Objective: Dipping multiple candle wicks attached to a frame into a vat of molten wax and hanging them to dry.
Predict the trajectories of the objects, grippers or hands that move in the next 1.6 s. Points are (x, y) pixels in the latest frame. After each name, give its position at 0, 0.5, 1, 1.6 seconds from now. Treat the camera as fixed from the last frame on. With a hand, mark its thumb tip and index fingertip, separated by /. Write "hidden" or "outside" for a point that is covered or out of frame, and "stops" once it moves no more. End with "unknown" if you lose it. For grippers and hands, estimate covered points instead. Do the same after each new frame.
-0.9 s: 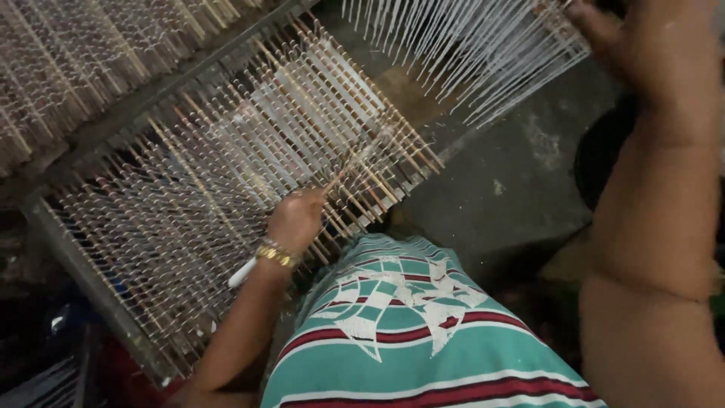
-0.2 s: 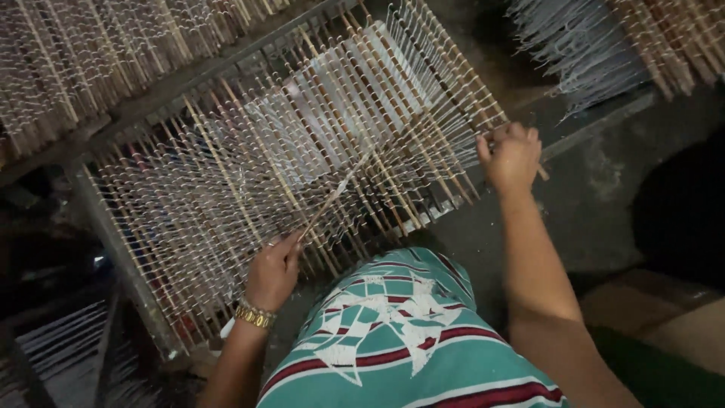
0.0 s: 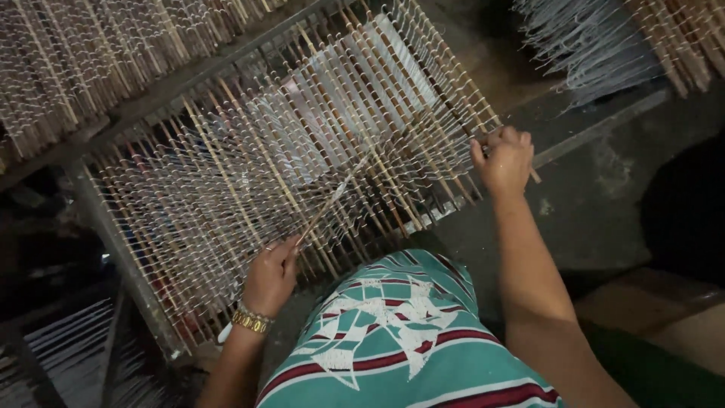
wax-coated stick with white handle: (301, 238) (306, 238) (311, 221) (394, 173)
first bunch of wooden rods with wicks: (453, 82) (453, 96) (446, 95) (465, 92)
left hand: (295, 252)/(300, 238) (293, 255)/(302, 240) (297, 240)/(303, 228) (388, 198)/(388, 184)
right hand: (473, 144)/(483, 149) (464, 147)/(471, 148) (461, 150)/(466, 148) (656, 85)/(666, 68)

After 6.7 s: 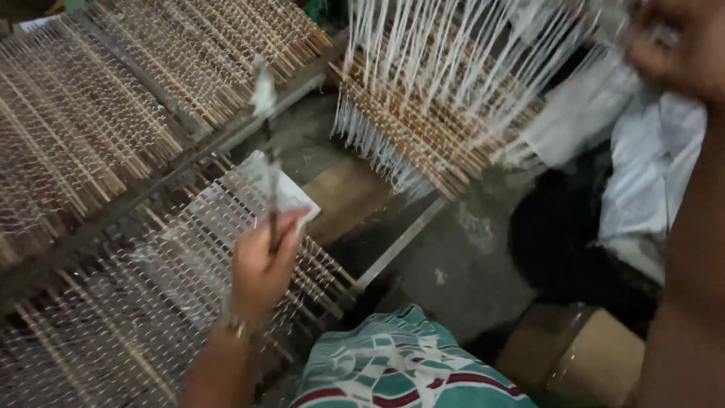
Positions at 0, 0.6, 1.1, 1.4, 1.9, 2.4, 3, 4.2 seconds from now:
wax-coated stick with white handle: (273, 204) (426, 269) (317, 379) outside outside outside outside outside
bunch of three wooden rods with wicks: (476, 40) (399, 308) outside outside outside outside outside outside
left hand: (296, 226)/(291, 189) (395, 264)/(386, 264) (262, 396)/(266, 379) outside outside outside outside outside
right hand: (625, 59)/(639, 61) (521, 356)/(539, 362) outside outside outside outside outside outside

